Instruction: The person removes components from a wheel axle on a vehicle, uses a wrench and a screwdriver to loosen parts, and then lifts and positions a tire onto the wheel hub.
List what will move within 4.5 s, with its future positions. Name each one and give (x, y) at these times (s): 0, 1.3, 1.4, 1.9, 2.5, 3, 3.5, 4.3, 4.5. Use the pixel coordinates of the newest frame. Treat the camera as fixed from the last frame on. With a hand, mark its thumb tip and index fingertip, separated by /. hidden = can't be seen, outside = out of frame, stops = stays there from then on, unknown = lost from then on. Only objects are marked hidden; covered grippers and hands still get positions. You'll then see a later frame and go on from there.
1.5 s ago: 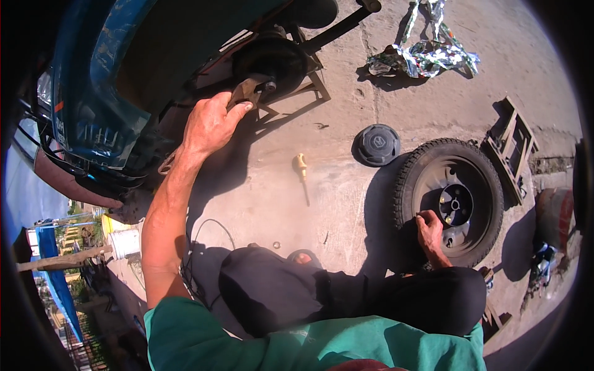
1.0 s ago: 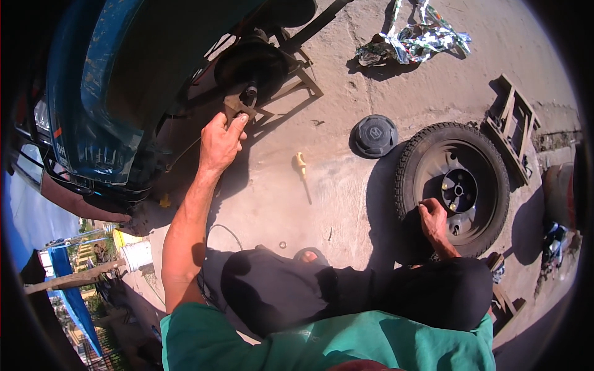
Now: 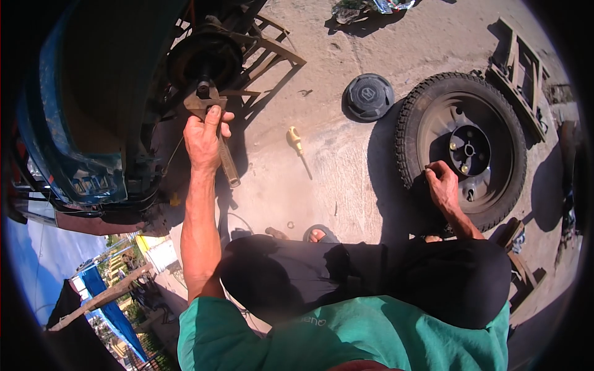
large adjustable wrench: (221, 137) (120, 102) (113, 100) (239, 161) (285, 142) (324, 137) (316, 151) (216, 46) (225, 27)
left hand: (213, 107)/(217, 109) (180, 82)/(173, 72) (167, 81)/(160, 72) (240, 146)/(247, 144) (270, 137)/(279, 131) (285, 143)/(303, 135) (301, 152)/(320, 147) (308, 157)/(325, 154) (317, 154)/(335, 151)
right hand: (428, 170)/(429, 167) (429, 168)/(430, 166) (431, 167)/(432, 165) (434, 163)/(434, 162) (293, 167)/(309, 149) (317, 147)/(326, 135) (307, 163)/(326, 166) (212, 44)/(215, 24) (224, 27)/(230, 5)

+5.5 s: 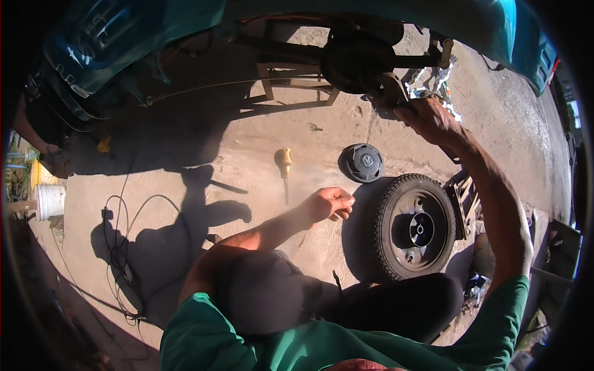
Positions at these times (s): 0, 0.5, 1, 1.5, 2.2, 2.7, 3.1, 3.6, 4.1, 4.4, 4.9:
large adjustable wrench: (401, 102) (394, 100) (410, 190) (404, 240) (405, 240) (405, 240) (401, 239) (402, 238) (404, 237) (403, 238) (406, 234)
yellow-handled screwdriver: (286, 171) (286, 171) (290, 162) (296, 166) (327, 135) (342, 158) hidden hidden hidden hidden (334, 107)
left hand: (351, 200)/(351, 203) (286, 185)/(284, 183) (281, 173)/(290, 166) (289, 172)/(289, 167) (331, 112)/(316, 88) (345, 118)/(337, 91) (336, 110)/(327, 84) (336, 117)/(330, 106) (350, 110)/(344, 107) (345, 114)/(338, 105) (322, 128)/(312, 106)
right hand: (397, 111)/(407, 119) (397, 113)/(404, 115) (411, 196)/(417, 203) (400, 243)/(393, 254) (403, 243)/(395, 252) (402, 243)/(395, 252) (397, 243)/(391, 252) (397, 243)/(392, 251) stops

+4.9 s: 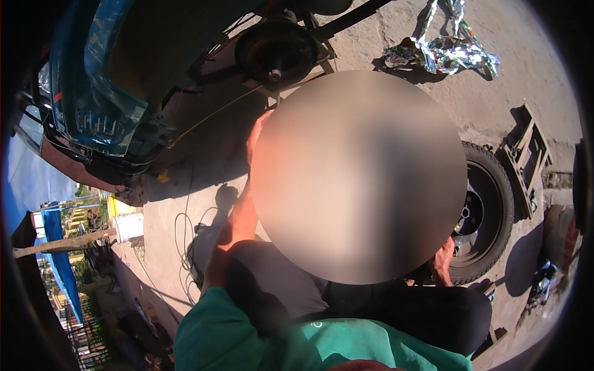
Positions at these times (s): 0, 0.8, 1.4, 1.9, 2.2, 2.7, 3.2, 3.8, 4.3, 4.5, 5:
yellow-handled screwdriver: (278, 102) (293, 106) hidden hidden hidden hidden hidden (262, 139) (230, 156) (211, 167) (141, 214)
left hand: (284, 124)/(274, 105) (299, 114)/(291, 88) (290, 119)/(286, 91) (297, 107)/(287, 88) (300, 98)/(298, 80) (294, 118)/(291, 94) (283, 106)/(277, 86) (267, 124)/(261, 104) (294, 198)/(296, 175) (293, 210)/(296, 189) (248, 208)/(258, 175)

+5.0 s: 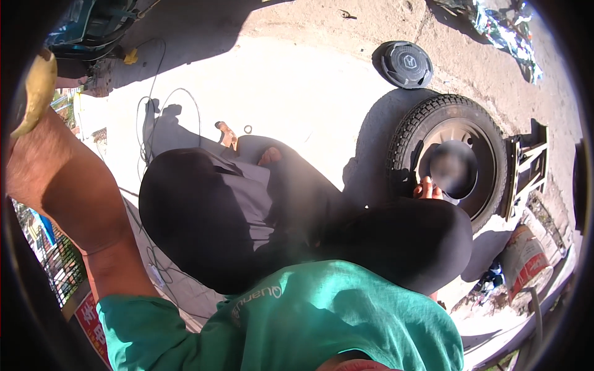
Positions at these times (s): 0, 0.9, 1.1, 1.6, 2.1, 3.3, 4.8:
large adjustable wrench: hidden (404, 93) (369, 86) (347, 90) (342, 89) (371, 35) (373, 56)
yellow-handled screwdriver: (35, 91) (260, 97) (264, 92) (277, 76) (281, 63) (293, 3) outside
left hand: (218, 62)/(251, 18) (269, 86)/(273, 88) (267, 81)/(273, 86) (280, 73)/(289, 73) (281, 75)/(286, 55) (285, 24)/outside outside
right hand: (433, 178)/(428, 183) (400, 104)/(412, 112) (363, 88)/(374, 95) (339, 81)/(344, 89) (332, 88)/(339, 95) (382, 60)/(390, 56) (371, 51)/(385, 56)

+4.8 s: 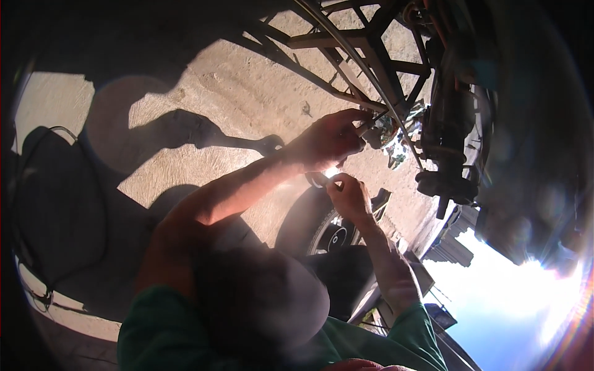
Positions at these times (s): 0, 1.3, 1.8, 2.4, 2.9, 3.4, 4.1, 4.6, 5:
large adjustable wrench: (324, 182) (322, 187) (327, 175) (322, 174) (312, 160) (314, 156) hidden hidden hidden
yellow-handled screwdriver: (362, 129) (314, 98) (326, 126) (227, 156) (221, 162) (222, 158) (213, 171) (207, 162) (210, 163)
left hand: (363, 150)/(374, 126) (327, 128)/(323, 92) (317, 154)/(324, 122) (219, 170)/(222, 145) (213, 176)/(218, 155) (208, 185)/(212, 163) (209, 186)/(215, 165) (203, 175)/(202, 160) (207, 169)/(205, 159)
right hand: (330, 183)/(331, 183) (329, 193)/(330, 190) (330, 176)/(335, 173) (327, 174)/(329, 175) (317, 172)/(313, 174) (309, 166)/(304, 165) (316, 172)/(311, 173) (319, 170)/(315, 172) (319, 166)/(314, 170)

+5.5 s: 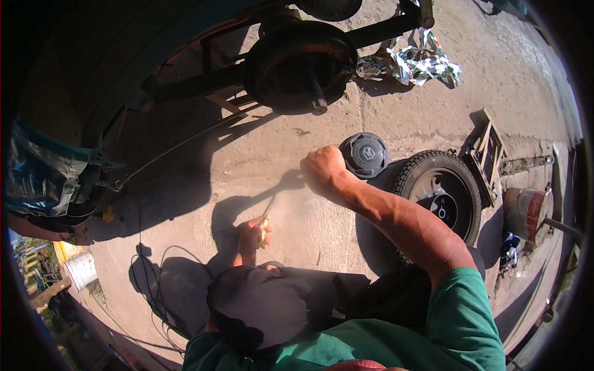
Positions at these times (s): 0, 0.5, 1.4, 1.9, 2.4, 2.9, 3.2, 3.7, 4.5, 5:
yellow-handled screwdriver: (265, 221) (265, 221) (264, 221) (272, 198) (271, 207) (270, 204) (271, 202) (263, 219) stops
left hand: (261, 226)/(265, 219) (260, 226)/(266, 220) (260, 226)/(265, 219) (261, 225)/(265, 219) (259, 224)/(262, 220) (262, 237)/(266, 234) (263, 237)/(267, 236) (257, 225)/(261, 224) unknown
right hand: (312, 170)/(317, 175) (311, 170)/(316, 175) (309, 173)/(312, 175) (314, 170)/(318, 172) (327, 181)/(330, 182) (322, 189)/(325, 190) (319, 186)/(322, 188) (317, 183)/(318, 186) (318, 176)/(320, 179) (318, 175)/(320, 177)

